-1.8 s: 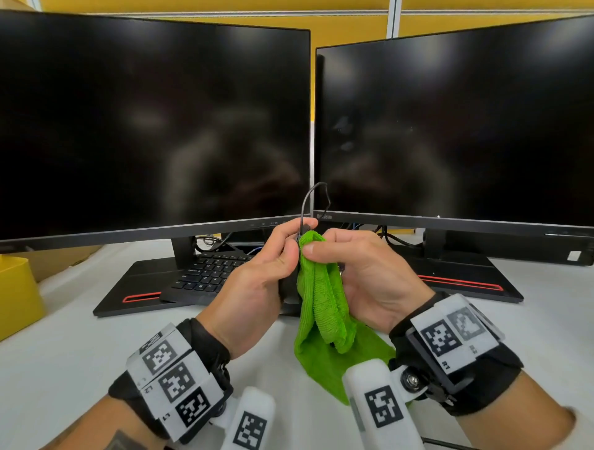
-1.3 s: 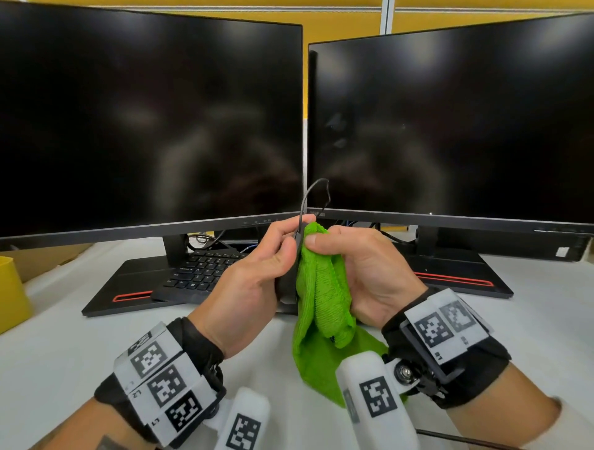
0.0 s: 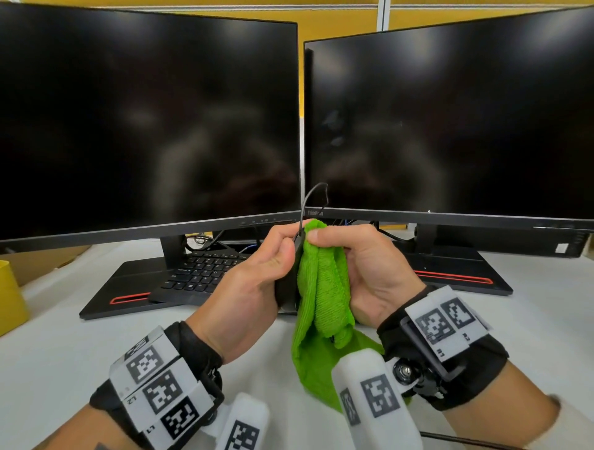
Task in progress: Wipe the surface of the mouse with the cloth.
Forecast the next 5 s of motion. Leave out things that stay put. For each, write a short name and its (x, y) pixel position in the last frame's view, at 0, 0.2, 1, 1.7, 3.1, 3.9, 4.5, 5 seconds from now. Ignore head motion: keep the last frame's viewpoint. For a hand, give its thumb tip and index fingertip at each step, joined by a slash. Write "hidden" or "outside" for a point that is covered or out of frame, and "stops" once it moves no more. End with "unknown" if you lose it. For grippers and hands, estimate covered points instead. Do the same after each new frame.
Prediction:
black wired mouse: (288, 280) (282, 277) (279, 275) (283, 277) (284, 270) (281, 272) stops
green cloth: (325, 314) (320, 314) (318, 315) (319, 314) (318, 312) (314, 314) stops
left hand: (291, 244)/(318, 233) (283, 241)/(311, 228) stops
right hand: (304, 239)/(295, 234) (292, 249)/(292, 249) (297, 251)/(294, 252) (302, 244)/(292, 236) (311, 231)/(297, 230) (303, 238)/(291, 235) (304, 235)/(293, 238) (311, 235)/(306, 247)

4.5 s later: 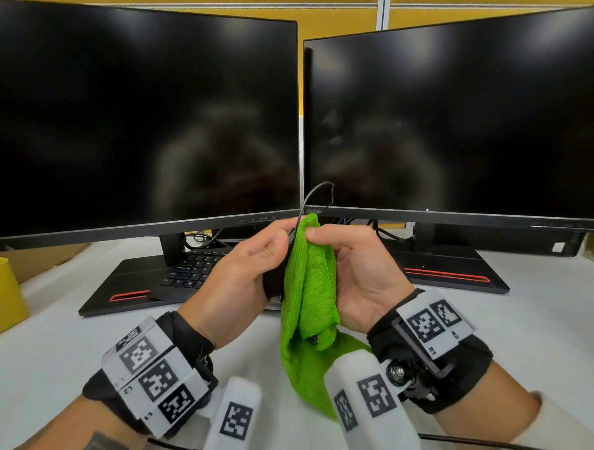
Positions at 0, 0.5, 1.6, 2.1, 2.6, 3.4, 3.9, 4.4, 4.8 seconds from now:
black wired mouse: (276, 274) (279, 274) (269, 275) (270, 248) (273, 251) (274, 250) (267, 243) (293, 226) (281, 231)
green cloth: (310, 314) (314, 313) (306, 317) (319, 311) (324, 297) (315, 326) (311, 318) (325, 309) (319, 312)
left hand: (281, 235)/(311, 224) (284, 236)/(314, 222) (274, 233)/(303, 220) (237, 205)/(297, 223) (242, 211)/(289, 222) (251, 221)/(298, 237) (251, 215)/(297, 240) (281, 203)/(325, 232) (259, 201)/(302, 212)
right hand: (303, 233)/(292, 236) (310, 233)/(306, 244) (278, 257)/(273, 249) (312, 233)/(301, 234) (331, 202)/(330, 210) (282, 285)/(270, 279) (263, 267)/(255, 260) (288, 248)/(283, 248) (286, 254)/(279, 257)

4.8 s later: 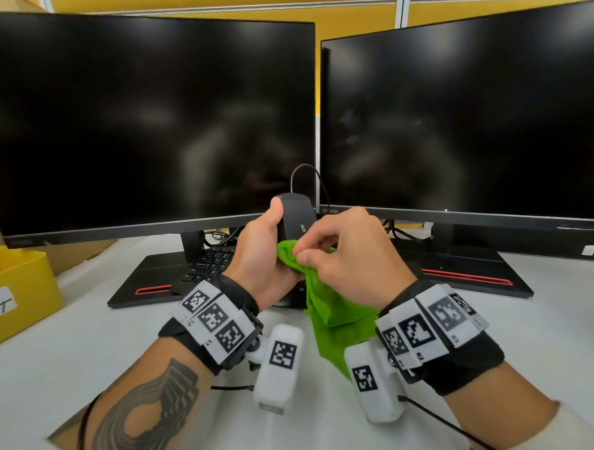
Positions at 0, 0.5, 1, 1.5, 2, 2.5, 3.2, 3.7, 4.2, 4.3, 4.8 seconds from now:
black wired mouse: (297, 230) (291, 225) (299, 237) (296, 236) (307, 253) (308, 247) (301, 236) (300, 239) (305, 243) stops
green cloth: (334, 311) (333, 310) (342, 306) (337, 311) (342, 297) (343, 306) (338, 300) (338, 304) (339, 308) stops
left hand: (276, 201)/(318, 212) (270, 192)/(306, 207) (280, 199)/(322, 214) (276, 201)/(317, 215) (295, 206)/(342, 222) (292, 204)/(331, 212) (285, 200)/(322, 204) (281, 202)/(310, 197) (286, 205)/(317, 205) stops
right hand: (302, 253)/(295, 255) (298, 263)/(292, 266) (322, 242)/(319, 244) (307, 262)/(305, 265) (323, 227)/(323, 230) (335, 230)/(312, 225) (316, 232)/(316, 224) (323, 235)/(306, 237) (318, 241)/(318, 248) (321, 246)/(324, 259) (327, 243)/(332, 257)

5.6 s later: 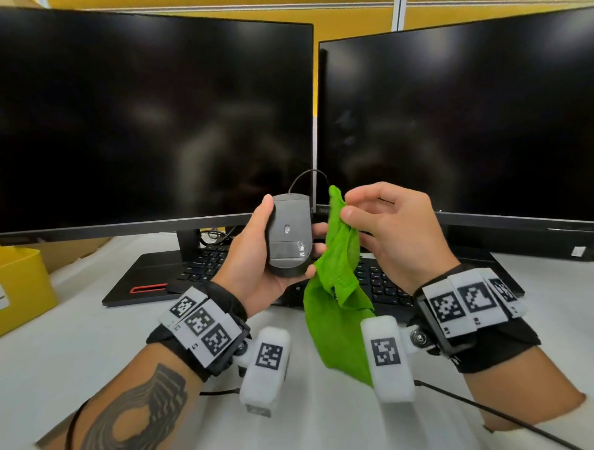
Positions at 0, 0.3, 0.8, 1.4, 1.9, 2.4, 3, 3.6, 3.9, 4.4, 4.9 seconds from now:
black wired mouse: (290, 236) (294, 240) (301, 241) (309, 242) (317, 232) (306, 233) (318, 270) (317, 236) (342, 211) (335, 214) (344, 232)
green cloth: (339, 288) (338, 301) (339, 296) (340, 278) (347, 288) (334, 265) (351, 267) (333, 284) (324, 280) (302, 264) (314, 253)
left hand: (270, 195)/(315, 214) (279, 198)/(314, 218) (282, 200)/(316, 216) (303, 217)/(321, 224) (317, 214)/(340, 225) (330, 229)/(308, 216) (324, 240)/(320, 212) (322, 225)/(313, 208) (320, 265)/(327, 258) (303, 243)/(287, 246) (285, 196)/(311, 220)
right hand: (342, 212)/(347, 202) (316, 235)/(313, 226) (330, 228)/(337, 224) (349, 201)/(343, 194) (367, 207)/(357, 204) (360, 200)/(350, 189) (341, 221)/(328, 219) (331, 219)/(313, 218) (358, 204)/(348, 196) (344, 223)/(349, 196) (337, 212)/(334, 205)

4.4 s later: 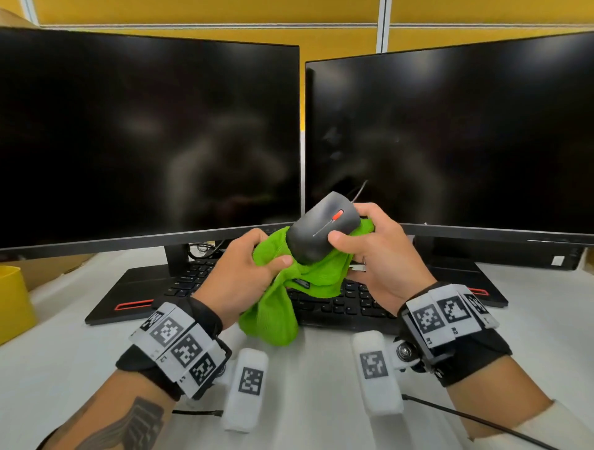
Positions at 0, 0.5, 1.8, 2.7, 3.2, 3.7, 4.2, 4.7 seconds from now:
black wired mouse: (322, 228) (331, 247) (309, 238) (315, 224) (308, 237) (318, 224) (331, 217) (300, 229)
green cloth: (290, 278) (301, 268) (297, 277) (291, 269) (304, 297) (298, 300) (300, 281) (294, 294)
left hand: (290, 257)/(275, 261) (272, 212)/(298, 235) (296, 240)/(298, 222) (319, 276)/(307, 225) (316, 279)/(317, 245) (307, 271)/(316, 252) (297, 250)/(305, 243) (311, 267)/(306, 240)
right hand: (330, 238)/(335, 210) (324, 227)/(321, 219) (317, 228)/(301, 212) (331, 212)/(312, 199) (322, 223)/(304, 224) (336, 215)/(318, 217) (355, 206)/(351, 210) (324, 228)/(308, 222)

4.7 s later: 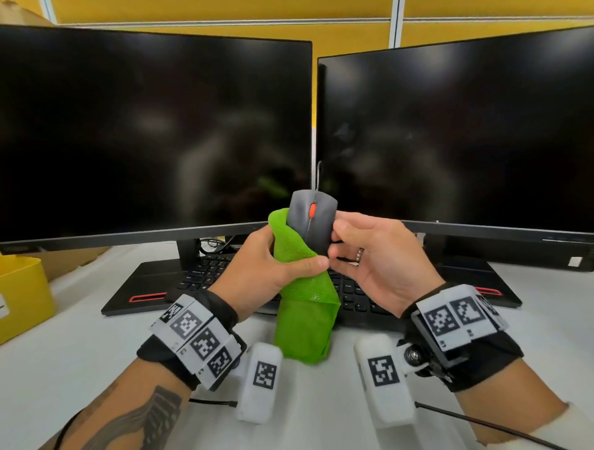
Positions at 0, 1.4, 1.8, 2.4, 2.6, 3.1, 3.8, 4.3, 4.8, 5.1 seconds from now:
black wired mouse: (311, 225) (308, 230) (303, 228) (315, 229) (325, 218) (320, 228) (323, 241) (308, 238) (302, 242) (306, 243)
green cloth: (304, 289) (315, 262) (315, 258) (321, 263) (325, 269) (336, 283) (343, 284) (337, 289) (328, 294) (336, 295)
left hand: (322, 263)/(317, 237) (314, 248)/(325, 234) (324, 272)/(323, 231) (338, 266)/(340, 261) (333, 255)/(329, 291) (321, 228)/(314, 217) (328, 262)/(331, 247) (319, 263)/(306, 242) (320, 265)/(305, 246) (314, 270)/(301, 248)
right hand: (335, 224)/(320, 219) (324, 238)/(315, 215) (338, 243)/(331, 215) (336, 242)/(339, 214) (345, 234)/(351, 204) (340, 240)/(348, 206) (350, 217)/(345, 202) (343, 229)/(343, 220) (333, 226)/(330, 218) (340, 227)/(331, 218)

